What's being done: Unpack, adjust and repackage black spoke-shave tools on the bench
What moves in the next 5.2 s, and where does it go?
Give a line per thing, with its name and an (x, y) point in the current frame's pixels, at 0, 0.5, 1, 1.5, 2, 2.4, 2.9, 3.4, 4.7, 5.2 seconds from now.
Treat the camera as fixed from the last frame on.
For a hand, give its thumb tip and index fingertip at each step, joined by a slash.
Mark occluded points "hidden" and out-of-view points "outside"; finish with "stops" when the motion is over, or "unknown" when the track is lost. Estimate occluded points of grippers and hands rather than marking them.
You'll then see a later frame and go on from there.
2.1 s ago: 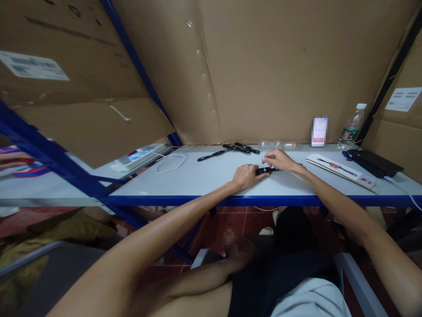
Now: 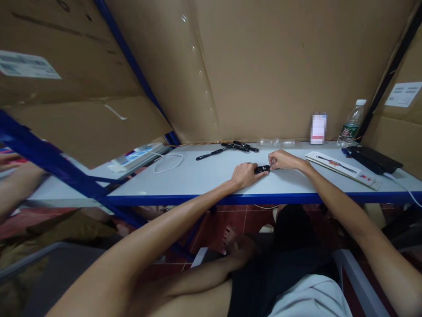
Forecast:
right hand: (272, 170)/(272, 167) (266, 166)/(262, 164) (263, 168)/(263, 166) (264, 169)/(262, 166) (265, 169)/(261, 165) (262, 163)/(261, 161) (263, 169)/(261, 166) stops

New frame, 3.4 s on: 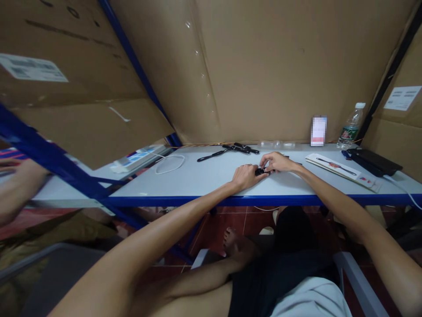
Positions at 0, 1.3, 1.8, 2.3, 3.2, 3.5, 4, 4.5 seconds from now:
right hand: (265, 171)/(261, 168) (263, 171)/(261, 167) (264, 169)/(260, 167) (263, 165)/(261, 160) (271, 166)/(270, 167) stops

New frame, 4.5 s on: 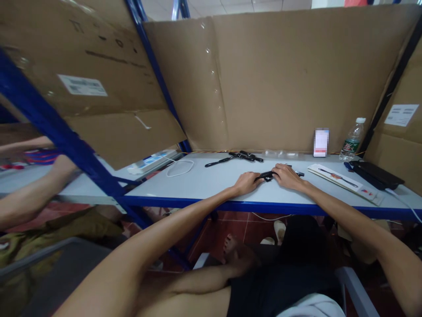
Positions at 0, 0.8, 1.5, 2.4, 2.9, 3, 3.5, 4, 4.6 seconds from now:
black strap-shaped tool: (266, 175) (215, 165) (216, 169) stops
black strap-shaped tool: (224, 160) (224, 160) (224, 160) (257, 167) (263, 178) stops
small gray metal blade: (288, 167) (288, 167) (288, 167) (288, 167) (287, 167) (287, 167) (294, 160) (267, 173) (270, 174)
left hand: (264, 180)/(260, 182) (213, 168)/(208, 165) (214, 168)/(211, 167) (243, 170)/(244, 172) (249, 179)/(253, 179) (249, 179)/(253, 178) (250, 183)/(257, 179) (251, 182)/(258, 179) (252, 182)/(261, 174)
right hand: (274, 174)/(273, 175) (297, 157)/(294, 155) (298, 165)/(296, 166) (298, 166)/(295, 165) (287, 172)/(290, 169) (287, 171)/(291, 168) (292, 163)/(292, 162) (268, 173)/(265, 174) (270, 183)/(266, 178)

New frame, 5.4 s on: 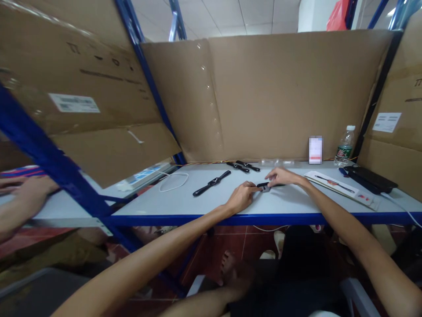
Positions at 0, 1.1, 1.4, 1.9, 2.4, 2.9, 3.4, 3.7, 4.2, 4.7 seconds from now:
small black cap piece: hidden hidden hidden (279, 177) (281, 176) (273, 175) (266, 179) (263, 185) hidden hidden
left hand: (248, 194)/(262, 189) (248, 192)/(261, 181) (249, 192)/(262, 183) (249, 192)/(264, 184) (251, 194)/(264, 188) (252, 193)/(265, 188) (250, 194)/(263, 187) (251, 193)/(259, 187) (260, 193)/(258, 187) (265, 192)/(259, 185)
right hand: (269, 183)/(266, 178) (266, 180)/(266, 180) (263, 179)/(262, 180) (277, 179)/(280, 179) (281, 178)/(280, 179) (269, 178)/(271, 175) (266, 183)/(262, 181) (265, 187)/(262, 186) stops

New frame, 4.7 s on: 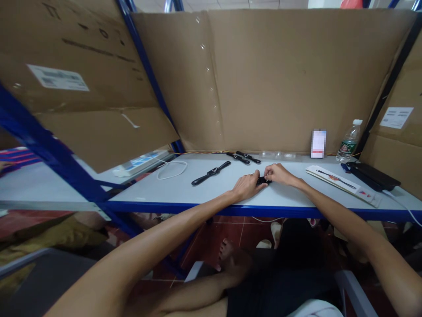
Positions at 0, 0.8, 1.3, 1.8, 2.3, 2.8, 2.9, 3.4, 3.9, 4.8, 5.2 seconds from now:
right hand: (267, 178)/(265, 178) (266, 181)/(265, 180) (264, 179)/(265, 181) (265, 177)/(263, 179) (263, 179)/(266, 179) (266, 175)/(264, 175) (267, 177)/(264, 176) (262, 175)/(268, 179) (260, 170)/(264, 178) stops

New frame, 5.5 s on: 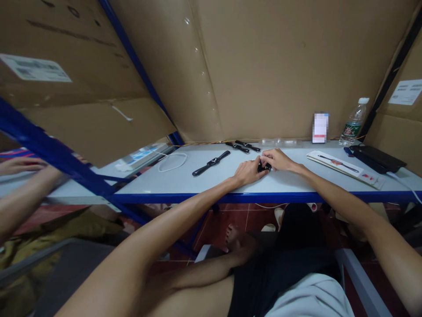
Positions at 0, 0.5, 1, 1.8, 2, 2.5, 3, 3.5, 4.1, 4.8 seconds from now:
left hand: (267, 170)/(261, 164) (267, 171)/(261, 164) (267, 171)/(261, 164) (267, 171)/(261, 164) (268, 171)/(261, 163) (268, 171)/(261, 163) (266, 171)/(261, 161) (261, 171)/(256, 170) (260, 165)/(254, 171) (259, 163)/(252, 171)
right hand: (261, 158)/(263, 164) (262, 157)/(264, 164) (267, 166)/(263, 166) (267, 162)/(264, 163) (268, 161)/(264, 162) (266, 164)/(261, 163) (275, 167)/(272, 165) (274, 165)/(271, 163) (270, 160)/(268, 161) (266, 167)/(266, 159)

